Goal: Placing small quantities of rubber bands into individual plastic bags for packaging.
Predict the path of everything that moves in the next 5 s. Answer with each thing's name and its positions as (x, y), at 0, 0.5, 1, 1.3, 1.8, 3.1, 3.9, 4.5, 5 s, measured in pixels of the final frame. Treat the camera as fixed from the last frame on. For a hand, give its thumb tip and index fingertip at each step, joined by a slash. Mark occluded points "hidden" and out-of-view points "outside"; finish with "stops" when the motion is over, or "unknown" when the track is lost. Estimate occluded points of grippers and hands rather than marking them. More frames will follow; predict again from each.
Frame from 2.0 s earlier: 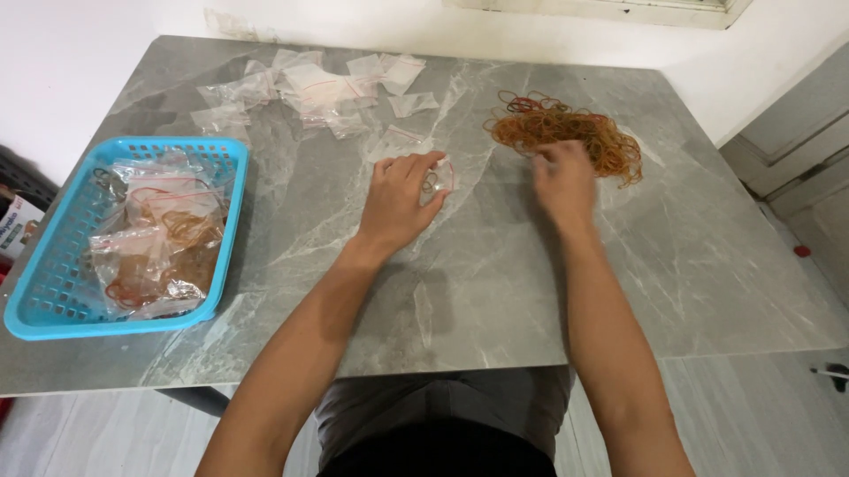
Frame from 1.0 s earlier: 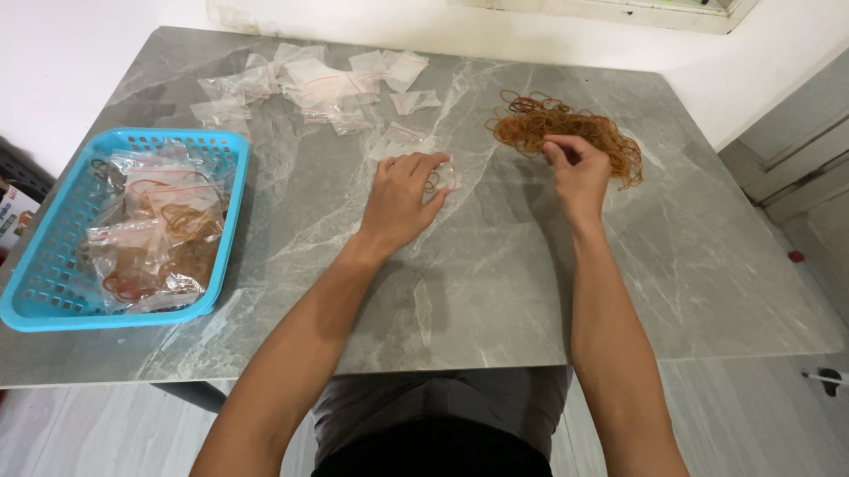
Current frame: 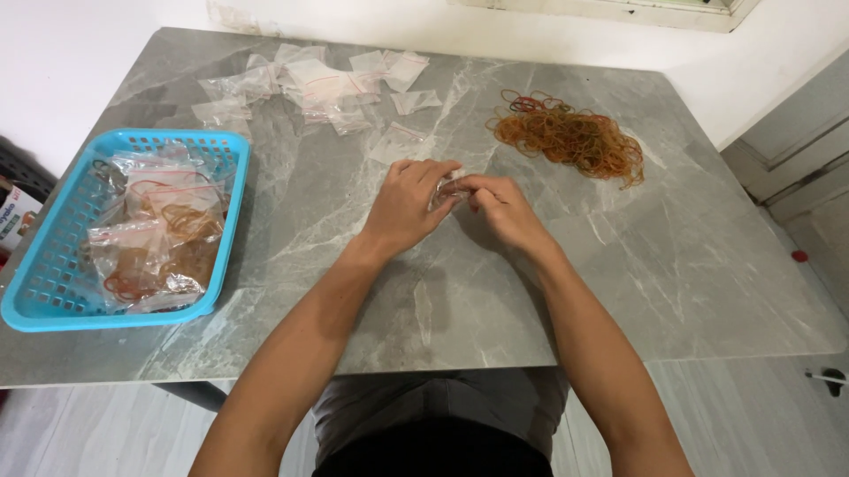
small clear zip bag: (444, 189) (447, 188) (447, 184) (449, 185) (449, 187) (447, 190) (456, 172) (453, 181) (441, 183)
left hand: (451, 202)/(460, 166) (453, 200)/(461, 164) (454, 200)/(460, 164) (456, 198)/(462, 161) (455, 201)/(464, 160) (426, 163)/(441, 171) (431, 156)/(431, 159) (438, 167)/(441, 172) (429, 162)/(432, 167)
right hand: (468, 193)/(447, 195) (453, 193)/(451, 181) (454, 188)/(444, 187) (459, 193)/(463, 176) (454, 186)/(443, 186) (466, 184)/(462, 186) (485, 168)/(471, 153) (473, 171)/(472, 166) (467, 175)/(456, 176)

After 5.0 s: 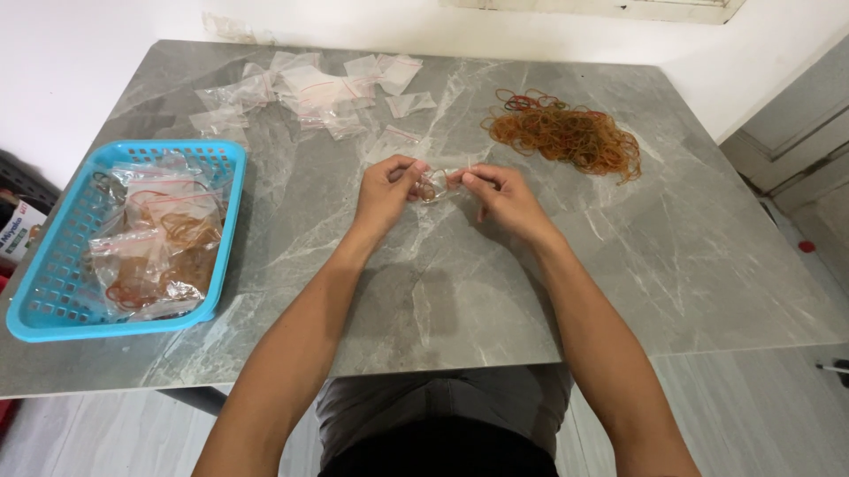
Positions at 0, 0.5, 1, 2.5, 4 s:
small clear zip bag: (436, 183) (454, 190) (448, 180) (429, 175) (436, 187)
brown rubber band: hidden hidden hidden (609, 165) (439, 184)
left hand: (424, 163)/(427, 168) (458, 211)/(460, 162) (446, 196)/(445, 162) (438, 184)/(430, 157) (439, 196)/(443, 174)
right hand: (461, 174)/(450, 176) (460, 179)/(449, 177) (476, 160)/(466, 160) (593, 172)/(606, 171) (445, 185)/(436, 188)

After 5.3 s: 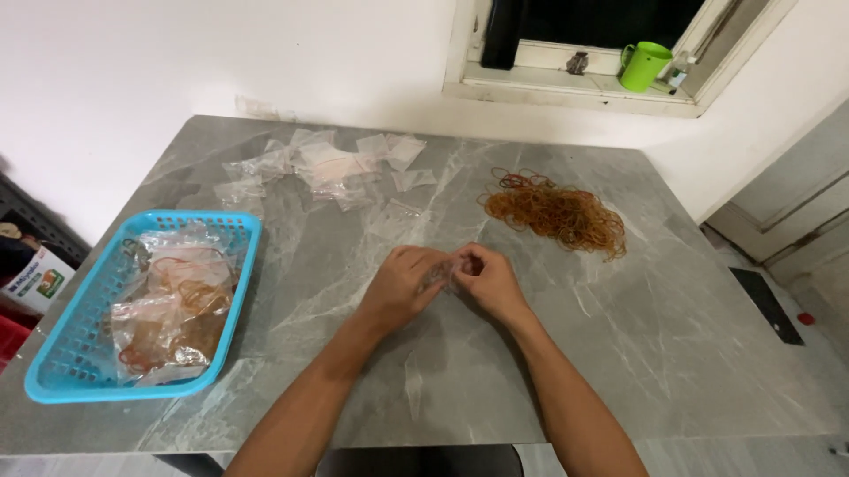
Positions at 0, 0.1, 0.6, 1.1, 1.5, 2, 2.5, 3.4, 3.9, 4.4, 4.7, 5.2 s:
small clear zip bag: (440, 273) (441, 275) (427, 261) (429, 262) (438, 261) (432, 267) (428, 266) (434, 265) (435, 268) (432, 271) (436, 272) (421, 260)
reddish rubber band: hidden hidden hidden (538, 241) (451, 252) (439, 266) (432, 265) hidden hidden hidden hidden hidden
left hand: (444, 282)/(451, 255) (443, 285)/(448, 261) (428, 266)/(426, 251) (431, 266)/(429, 252) (432, 271)/(433, 255) (431, 271)/(433, 255) (436, 276)/(433, 254) (417, 247)/(420, 252) (418, 250)/(421, 252) (415, 246)/(417, 250) (450, 293)/(443, 246) (431, 267)/(426, 245)
right hand: (454, 275)/(451, 263) (454, 275)/(451, 268) (554, 252)/(567, 239) (544, 237)/(545, 237) (456, 256)/(460, 248) (445, 274)/(442, 267) (441, 268)/(433, 261) (463, 252)/(455, 249) (465, 261)/(458, 256) (453, 261)/(447, 246) (455, 258)/(444, 258) (552, 255)/(563, 245)

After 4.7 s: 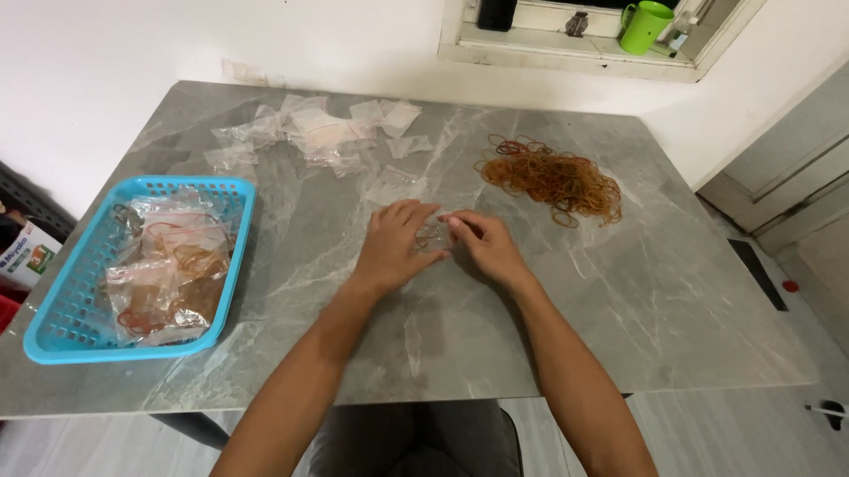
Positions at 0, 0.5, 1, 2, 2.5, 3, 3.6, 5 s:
small clear zip bag: (432, 235) (417, 224) (419, 228) (428, 228) (426, 237) (426, 233) (426, 232) (432, 238)
brown rubber band: hidden hidden (544, 206) (445, 226) (433, 234) (430, 232) hidden hidden
left hand: (446, 255)/(439, 208) (427, 231)/(422, 209) (429, 233)/(427, 214) (432, 237)/(433, 216) (437, 243)/(442, 216) (432, 242)/(439, 214) (430, 241)/(436, 212) (408, 199)/(414, 200)
right hand: (451, 220)/(440, 221) (548, 219)/(559, 209) (546, 208)/(548, 212) (448, 228)/(446, 218) (439, 233)/(436, 228) (436, 236)/(433, 234) (437, 236)/(434, 224) (452, 228)/(450, 225)

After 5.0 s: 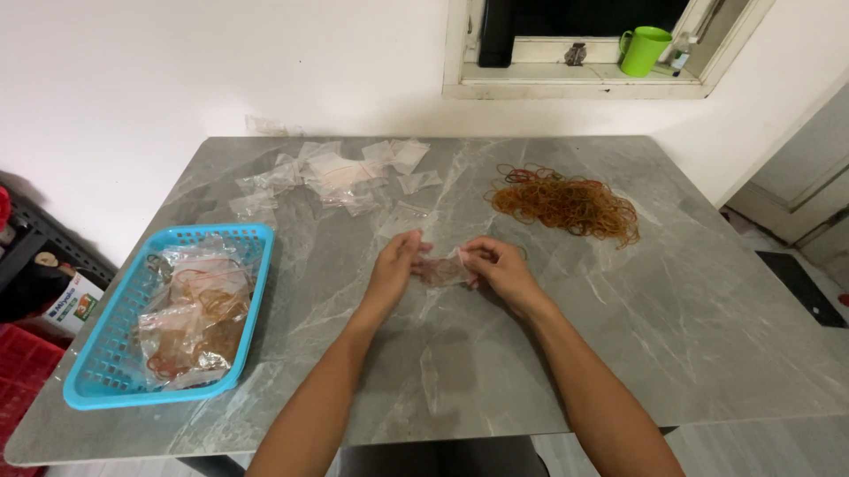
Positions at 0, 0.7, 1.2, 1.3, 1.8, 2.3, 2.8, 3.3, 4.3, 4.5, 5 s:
small clear zip bag: (443, 270) (443, 272) (445, 270) (435, 263) (441, 266) (450, 283) (451, 283) (449, 289) (446, 278) (444, 261) (194, 302)
left hand: (416, 234)/(424, 234) (437, 246)/(430, 236) (431, 253)/(423, 233) (421, 249)/(412, 234) (437, 245)/(430, 236) (447, 256)/(446, 253) (442, 255)/(442, 262) (449, 257)/(449, 273) (438, 246)/(441, 273) (420, 240)/(428, 269) (422, 252)/(431, 269)
right hand: (462, 259)/(460, 256) (451, 275)/(451, 261) (452, 264)/(460, 253) (461, 253)/(462, 245) (459, 261)/(463, 248) (455, 260)/(455, 258) (458, 260)/(460, 271) (452, 262)/(452, 276) (448, 252)/(442, 259) (461, 238)/(456, 239) (205, 281)/(202, 267)

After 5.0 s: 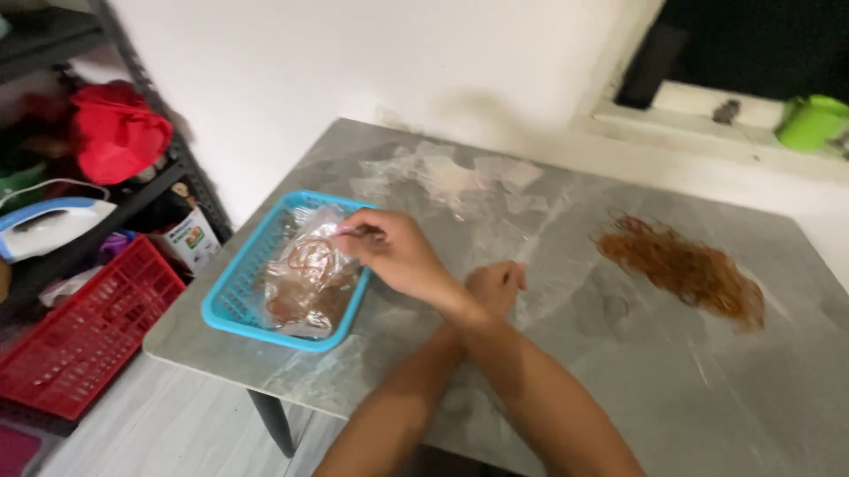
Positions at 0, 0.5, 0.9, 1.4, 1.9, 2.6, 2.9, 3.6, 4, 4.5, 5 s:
small clear zip bag: (316, 256) (275, 245) (281, 232) stops
small clear zip bag: (470, 209) (470, 209) (470, 209) (456, 212) (567, 282) (544, 288) (550, 282) (543, 288) (541, 291) (539, 285) (541, 279)
left hand: (517, 267)/(521, 286) (524, 268)/(524, 294) (533, 269)/(528, 291) (539, 295)/(526, 301) (547, 281)/(540, 284) (551, 277)/(547, 282) (541, 277)/(533, 284) (543, 279)/(540, 278) (546, 295)/(544, 285) (529, 291)/(530, 276) (534, 285)/(544, 270)
right hand: (338, 240)/(338, 227) (273, 292)/(280, 268) (381, 204)/(373, 190) (454, 219)/(454, 212) (566, 274)/(575, 273) (545, 286)/(551, 279) (559, 276)/(565, 272) (546, 289)/(549, 283) (546, 290)/(549, 283) (551, 294)/(552, 286) (555, 287)/(555, 277)

